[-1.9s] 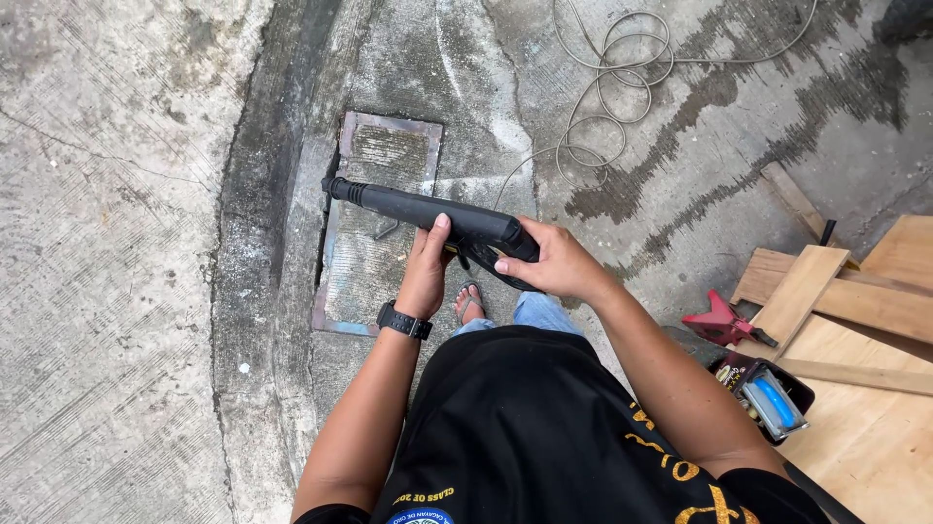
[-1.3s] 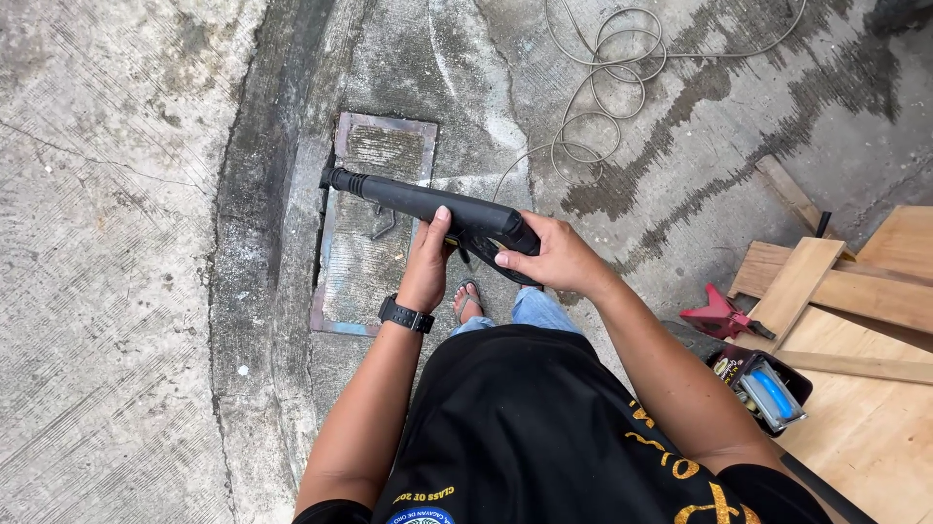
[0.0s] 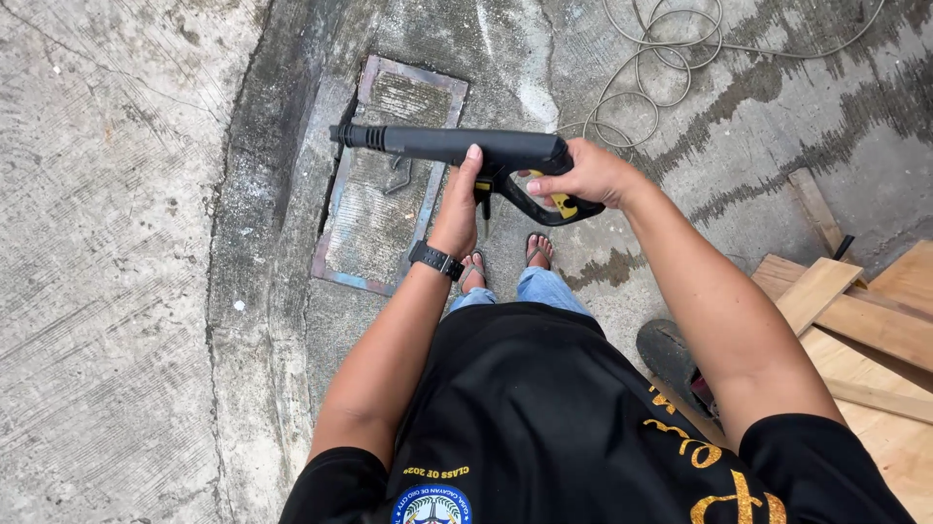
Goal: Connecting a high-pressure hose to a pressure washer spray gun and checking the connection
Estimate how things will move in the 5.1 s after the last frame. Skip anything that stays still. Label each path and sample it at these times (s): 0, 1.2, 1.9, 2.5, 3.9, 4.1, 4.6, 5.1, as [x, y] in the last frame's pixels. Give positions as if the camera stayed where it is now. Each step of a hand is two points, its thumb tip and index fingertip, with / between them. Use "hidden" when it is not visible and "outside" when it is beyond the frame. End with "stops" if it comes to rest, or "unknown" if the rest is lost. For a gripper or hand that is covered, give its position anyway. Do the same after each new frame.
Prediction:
black and yellow pressure washer spray gun: [484, 150] [469, 125] [464, 141] [465, 176] [451, 181] stops
left hand: [480, 151]/[472, 139] [478, 165]/[459, 123] [481, 172]/[466, 136] [363, 135]/[385, 141] [377, 123]/[382, 133] [378, 125]/[382, 134] [385, 126]/[391, 135] [386, 125]/[392, 135]
right hand: [521, 192]/[527, 180] [512, 161]/[519, 159] [514, 186]/[517, 178] [509, 222]/[514, 200] [495, 229]/[490, 197] [496, 230]/[491, 199] stops

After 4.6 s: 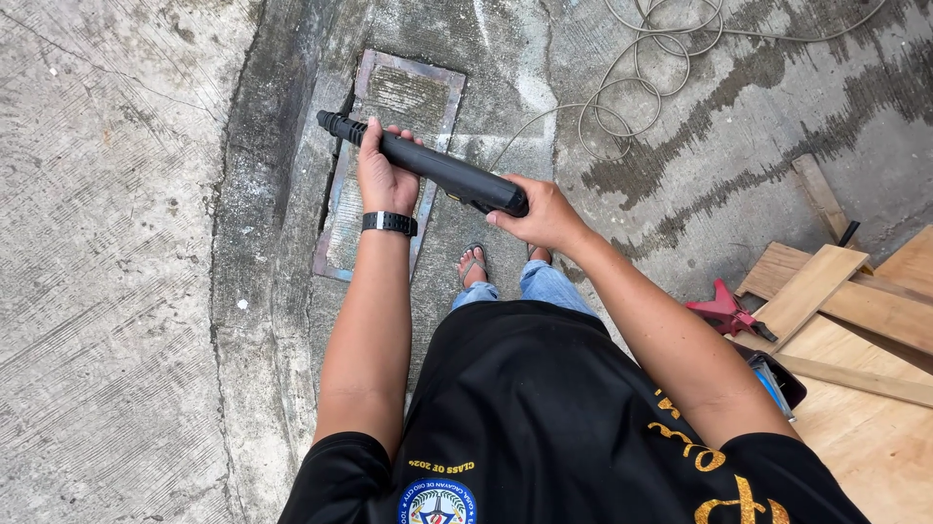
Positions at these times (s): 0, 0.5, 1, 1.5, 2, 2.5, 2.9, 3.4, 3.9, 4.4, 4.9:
black and yellow pressure washer spray gun: [450, 173] [450, 173] [462, 183] [482, 165] [502, 158] [489, 167] [489, 174] [482, 172] [469, 123] [428, 81] [401, 72]
left hand: [376, 116]/[383, 125] [378, 115]/[384, 125] [335, 136]/[358, 151] [364, 130]/[378, 124] [413, 152]/[411, 131] [367, 146]/[380, 131] [375, 149]/[381, 144] [359, 148]/[374, 123] [454, 160]/[461, 146] [426, 122]/[429, 104] [362, 82]/[411, 108]
right hand: [495, 219]/[489, 188] [495, 220]/[491, 188] [516, 224]/[515, 204] [544, 213]/[540, 194] [564, 201]/[556, 171] [549, 215]/[546, 188] [549, 217]/[545, 192] [540, 224]/[540, 203] [500, 174]/[513, 164] [454, 157]/[456, 134] [443, 140]/[442, 129]

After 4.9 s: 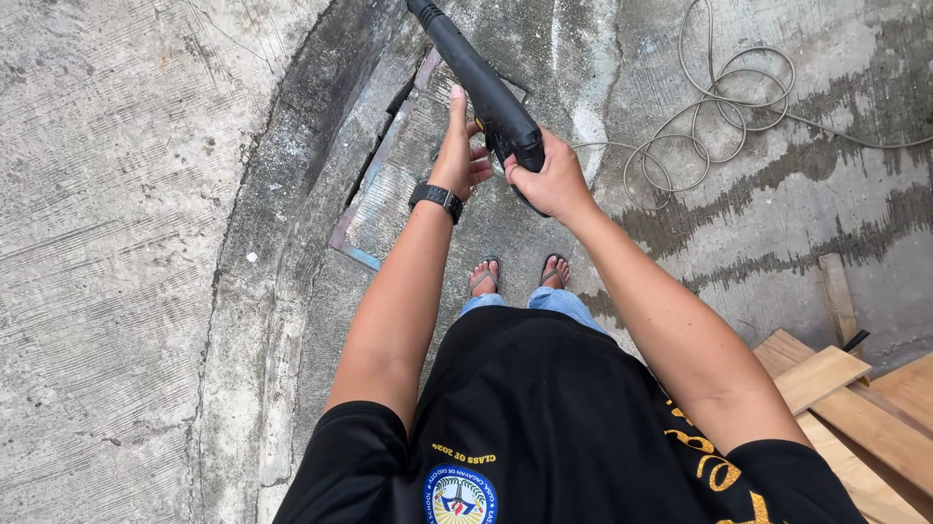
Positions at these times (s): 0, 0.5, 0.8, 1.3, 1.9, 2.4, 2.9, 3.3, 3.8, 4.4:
black and yellow pressure washer spray gun: [488, 92] [479, 102] [478, 109] [479, 122] [494, 142] [499, 154] [488, 157] [475, 167] [473, 169] [472, 174]
left hand: [451, 95]/[483, 124] [475, 74]/[497, 105] [472, 84]/[494, 114] [477, 99]/[485, 119] [496, 123]/[507, 151] [500, 135]/[508, 162] [490, 137]/[497, 161] [478, 146]/[489, 169] [472, 149]/[483, 172] [473, 154]/[482, 176]
right hand: [510, 167]/[513, 157] [514, 173]/[502, 143] [514, 179]/[501, 150] [519, 189]/[505, 155] [529, 212]/[519, 183] [525, 225]/[518, 193] [513, 222]/[512, 189] [504, 226]/[507, 209] stops

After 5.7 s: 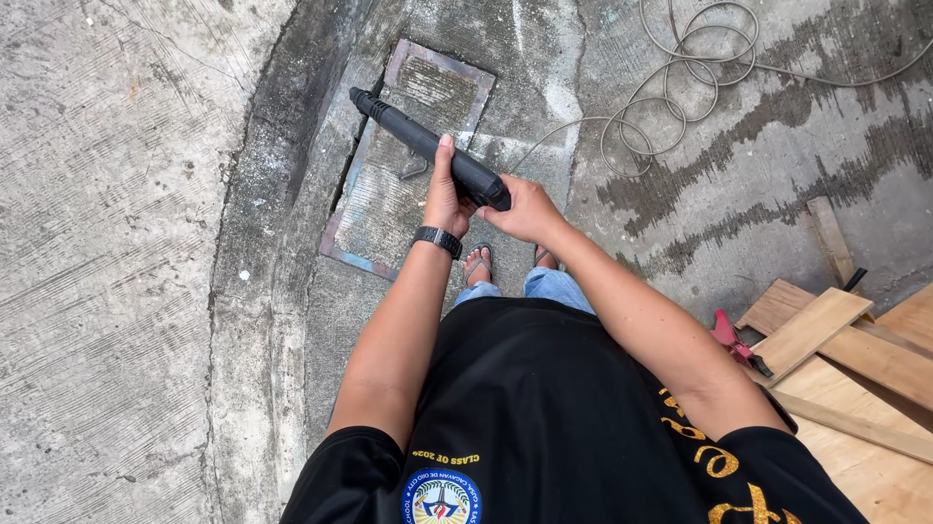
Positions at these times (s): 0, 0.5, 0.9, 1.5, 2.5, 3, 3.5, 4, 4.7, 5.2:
black and yellow pressure washer spray gun: [449, 160] [453, 158] [449, 157] [431, 111] [445, 77] [449, 64] [522, 23] [570, 8] outside [561, 11]
left hand: [452, 136]/[466, 160] [454, 134]/[467, 159] [452, 132]/[465, 157] [430, 86]/[446, 106] [437, 44]/[455, 74] [418, 26]/[425, 67] [406, 120]/[422, 131] [422, 246]/[419, 265] [430, 237]/[430, 251] [426, 249]/[424, 265]
right hand: [480, 213]/[488, 198] [481, 211]/[490, 196] [480, 211]/[486, 193] [469, 169]/[467, 143] [467, 139]/[474, 124] [477, 124]/[485, 110] [533, 85]/[538, 75] [592, 70]/[584, 67] [608, 49]/[603, 48] [563, 70]/[584, 62]

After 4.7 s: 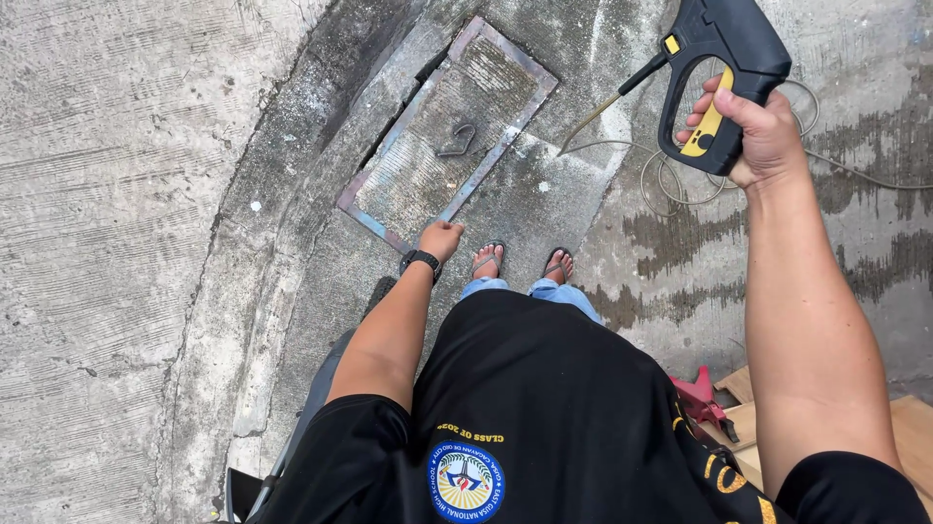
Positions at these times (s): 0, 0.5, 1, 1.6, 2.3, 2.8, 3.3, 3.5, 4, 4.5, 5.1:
black and yellow pressure washer spray gun: [723, 35] [680, 40] [528, 109] [489, 149] [601, 60] [696, 40] [659, 34] [657, 37] [646, 60] stops
left hand: [461, 221]/[457, 234] [454, 231]/[447, 247] [454, 139]/[487, 148] [501, 141]/[498, 126] [471, 79]/[487, 76] [456, 187]/[461, 195] [453, 180]/[459, 188] [457, 181]/[463, 189] [454, 195]/[459, 203] [454, 201]/[457, 210] [455, 204]/[459, 213]
right hand: [713, 92]/[706, 89] [661, 99]/[685, 97] [572, 193]/[573, 152] [524, 228]/[525, 187] [584, 130]/[589, 116] [693, 88]/[692, 60] [655, 93]/[665, 94] [653, 98]/[662, 97] [646, 109]/[654, 107] stops

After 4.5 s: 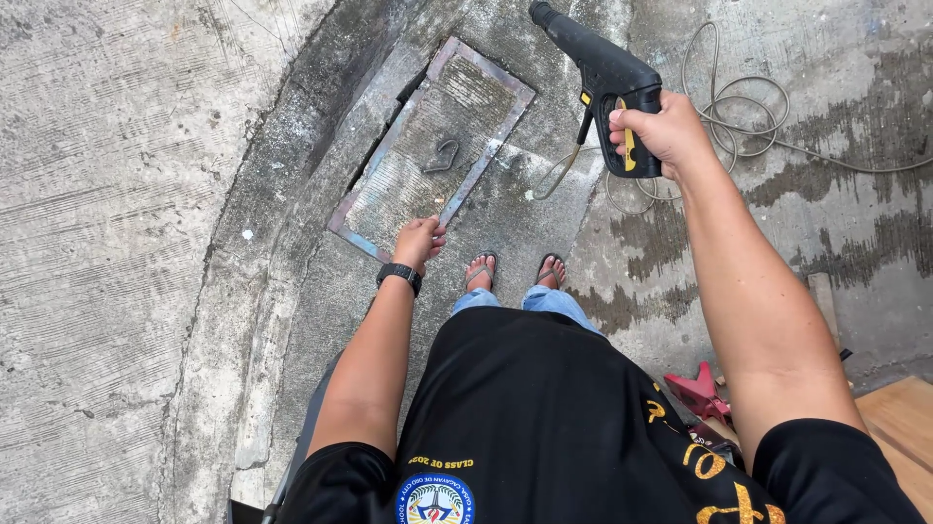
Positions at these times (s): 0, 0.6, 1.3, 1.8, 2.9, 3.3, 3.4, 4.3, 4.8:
black and yellow pressure washer spray gun: [606, 68] [604, 68] [602, 72] [579, 87] [577, 95] [592, 72] [595, 68] [637, 38] [629, 27]
left hand: [436, 215]/[440, 224] [437, 219]/[442, 227] [439, 223]/[444, 230] [440, 226]/[444, 234] [437, 235]/[439, 239] [438, 235]/[440, 240] [437, 236]/[439, 241] [442, 244]/[446, 252] [442, 252]/[443, 263]
right hand: [612, 119]/[619, 110] [610, 118]/[616, 113] [605, 122]/[614, 118] [591, 129]/[599, 125] [588, 137]/[592, 129] [602, 119]/[608, 114] [608, 118]/[612, 113] [676, 100]/[660, 82] [635, 76]/[643, 71]

